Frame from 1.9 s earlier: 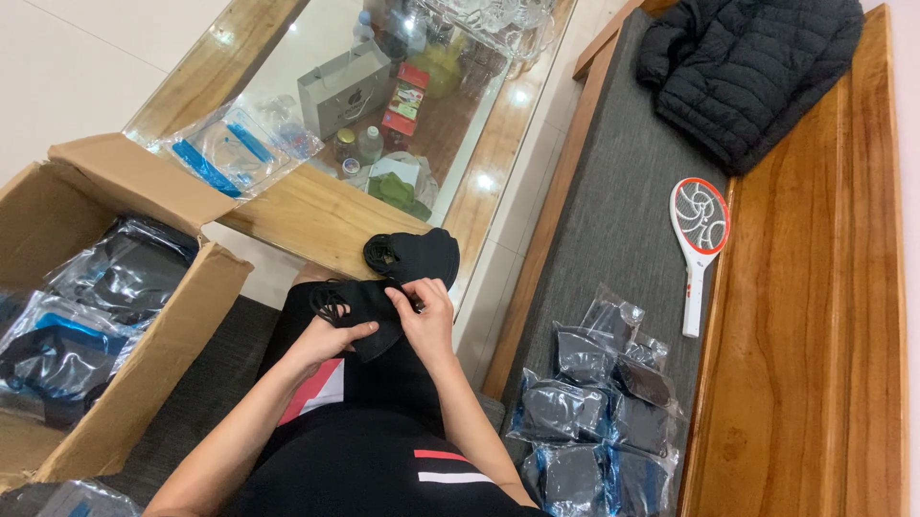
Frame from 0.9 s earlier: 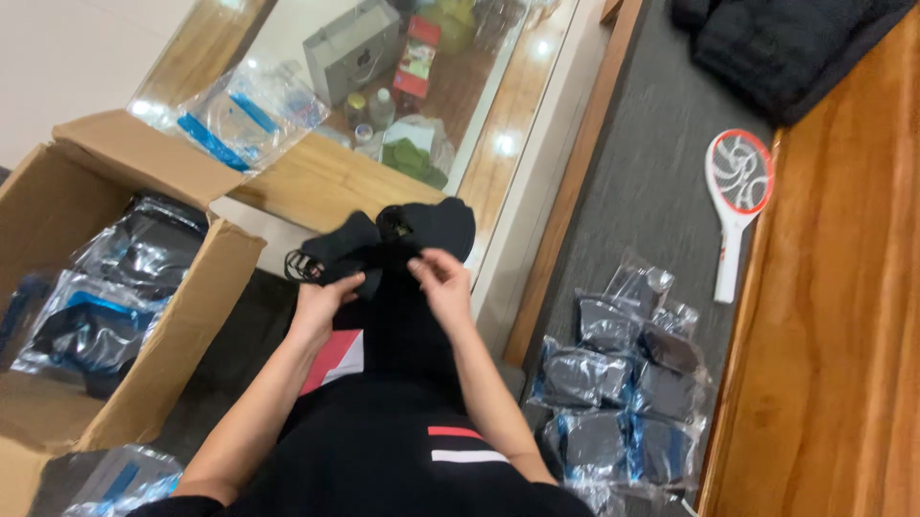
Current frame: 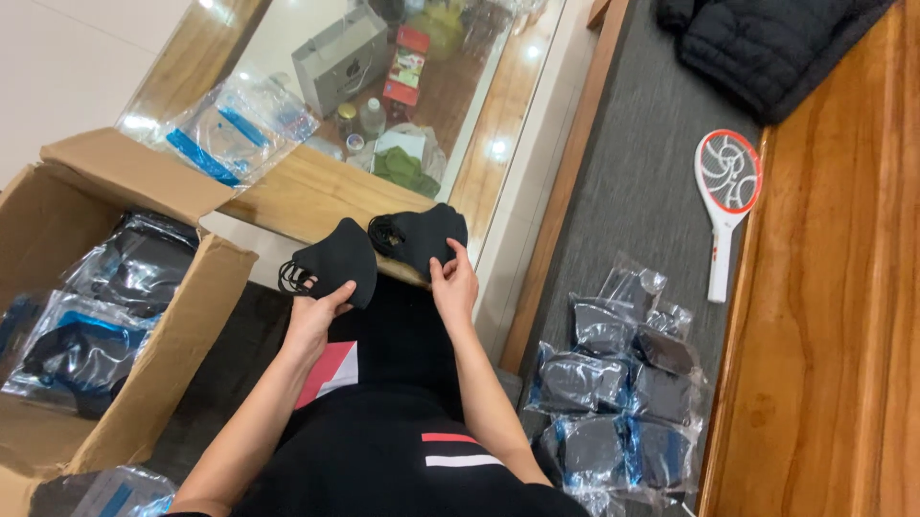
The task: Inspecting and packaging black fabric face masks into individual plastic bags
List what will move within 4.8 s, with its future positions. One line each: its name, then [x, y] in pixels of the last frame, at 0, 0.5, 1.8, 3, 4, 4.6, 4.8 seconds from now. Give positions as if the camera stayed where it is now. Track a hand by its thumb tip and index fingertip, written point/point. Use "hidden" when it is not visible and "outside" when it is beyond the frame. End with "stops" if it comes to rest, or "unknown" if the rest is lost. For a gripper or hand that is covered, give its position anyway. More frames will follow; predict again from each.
black fabric face mask: [338, 261] [379, 285] [354, 270] [431, 238] stops
black fabric face mask: hidden hidden hidden [337, 266] [393, 269] [393, 287] [390, 292]
left hand: [360, 278]/[339, 273] [396, 293]/[382, 283] [382, 281]/[367, 284] [359, 279]/[326, 276] [400, 296]/[389, 288] [408, 304]/[396, 299] [403, 306]/[393, 300]
right hand: [434, 260]/[447, 242] [404, 271]/[417, 241] [381, 289]/[378, 279] [442, 261]/[459, 251] [412, 264]/[425, 241] [412, 270]/[410, 245] [408, 268]/[405, 258]

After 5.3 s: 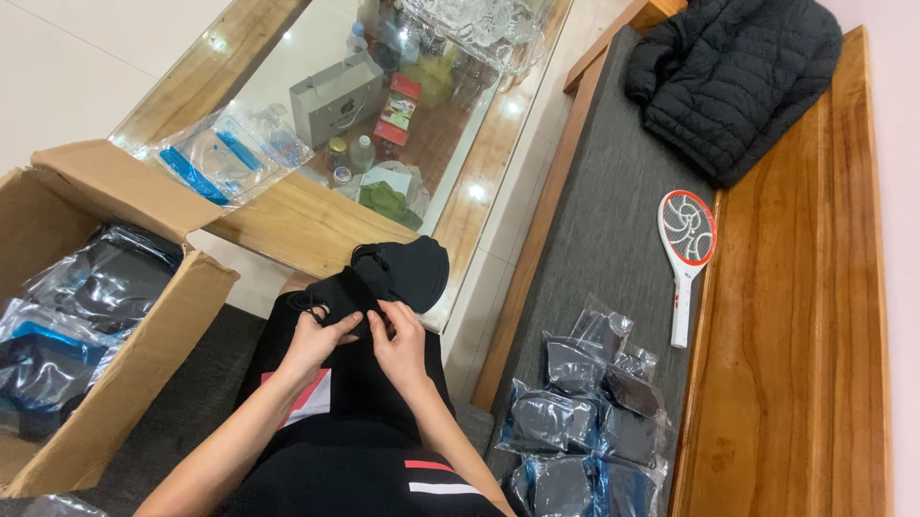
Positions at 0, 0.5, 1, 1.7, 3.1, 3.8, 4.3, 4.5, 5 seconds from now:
black fabric face mask: [345, 297] [352, 299] [407, 271] [415, 266] [415, 266] [415, 266] [415, 266] [415, 266] hidden
black fabric face mask: hidden hidden [308, 280] [331, 284] [358, 353] [358, 347] [354, 344] [352, 348] [410, 279]
left hand: [367, 309]/[356, 310] [360, 325]/[352, 308] [326, 304]/[310, 297] [346, 309]/[332, 299] [371, 380]/[365, 368] [366, 367]/[360, 364] [362, 360]/[356, 360] [358, 353]/[353, 358] [316, 328]/[331, 316]
right hand: [373, 312]/[372, 305] [384, 306]/[382, 296] [421, 291]/[424, 288] [402, 290]/[407, 263] [381, 344]/[389, 319] [375, 359]/[375, 354] [373, 358]/[370, 352] [372, 357]/[367, 352] [419, 291]/[424, 284]

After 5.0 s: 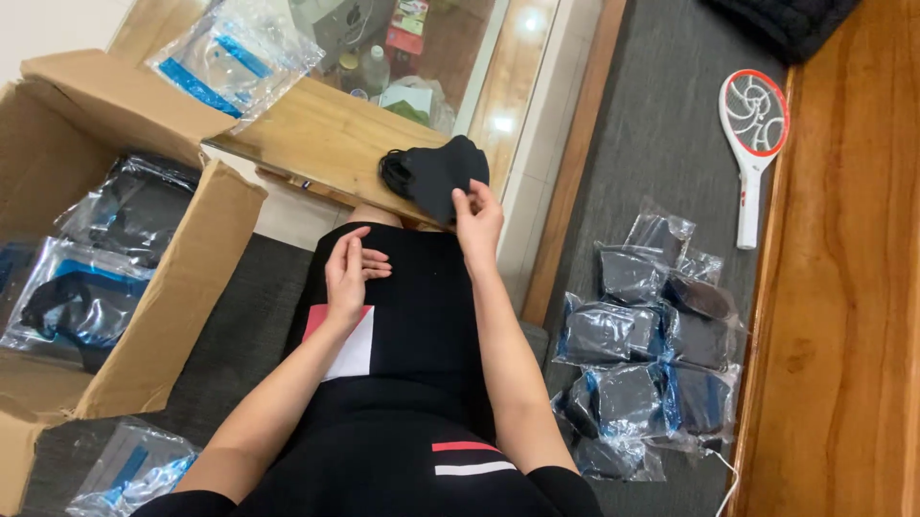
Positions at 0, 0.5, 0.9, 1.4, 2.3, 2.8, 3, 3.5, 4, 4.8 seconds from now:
stack of black face masks: [438, 178] [438, 178] [451, 180] [452, 177] [462, 187] [462, 185] [462, 187] [462, 188] [463, 178] [447, 212]
left hand: [352, 239]/[367, 228] [361, 245]/[368, 233] [424, 189]/[415, 143] [435, 196]/[449, 141] [445, 201]/[462, 154] [440, 197]/[467, 156] [436, 200]/[467, 157] [430, 199]/[469, 154] [446, 196]/[436, 132] [409, 178]/[433, 174]
right hand: [458, 191]/[463, 183] [451, 193]/[497, 170] [442, 198]/[479, 180] [445, 199]/[485, 155] [462, 204]/[482, 171] [466, 203]/[478, 177] [464, 206]/[476, 181] [463, 204]/[473, 184] [467, 201]/[481, 185] [450, 226]/[460, 201]

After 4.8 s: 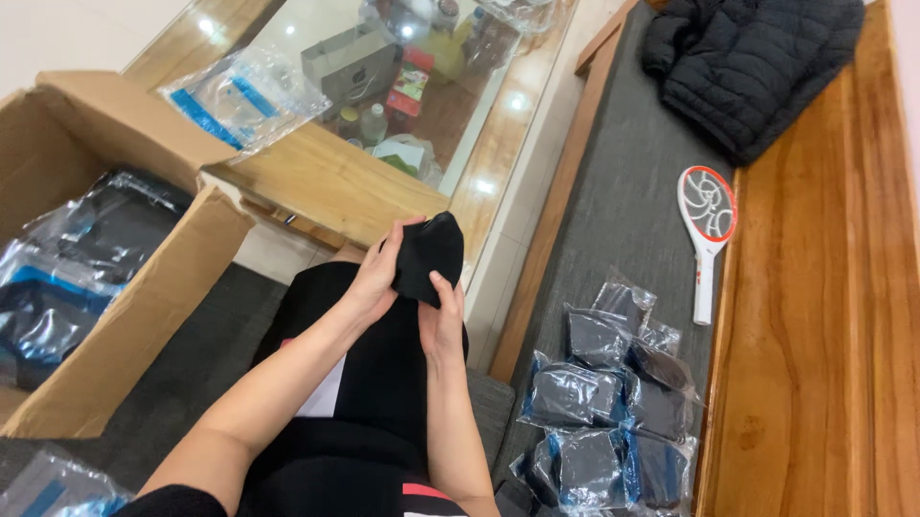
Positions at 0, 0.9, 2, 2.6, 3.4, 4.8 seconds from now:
stack of black face masks: [428, 257] [463, 269] [436, 239] [446, 244] [427, 271] [410, 289]
clear plastic bag with blue strip: [244, 103] [348, 164] [386, 179] [419, 199] [406, 240] [412, 282]
left hand: [398, 220]/[421, 219] [393, 234]/[383, 201] [403, 225]/[402, 222] [434, 272]/[443, 253] [421, 269]/[415, 241] [411, 282]/[411, 253]
right hand: [431, 269]/[443, 247] [466, 279]/[478, 273] [436, 248]/[444, 241] [441, 247]/[449, 243] [434, 274]/[451, 255] [430, 276]/[442, 259]

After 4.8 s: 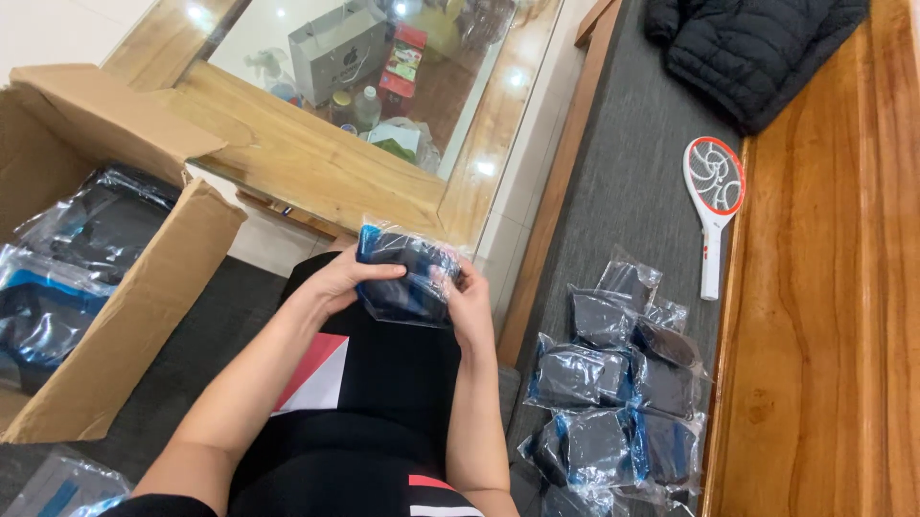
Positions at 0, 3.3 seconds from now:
stack of black face masks: [407, 280] [568, 493]
clear plastic bag with blue strip: [407, 274] [577, 492]
right hand: [426, 266]/[438, 248] [583, 505]/[598, 501]

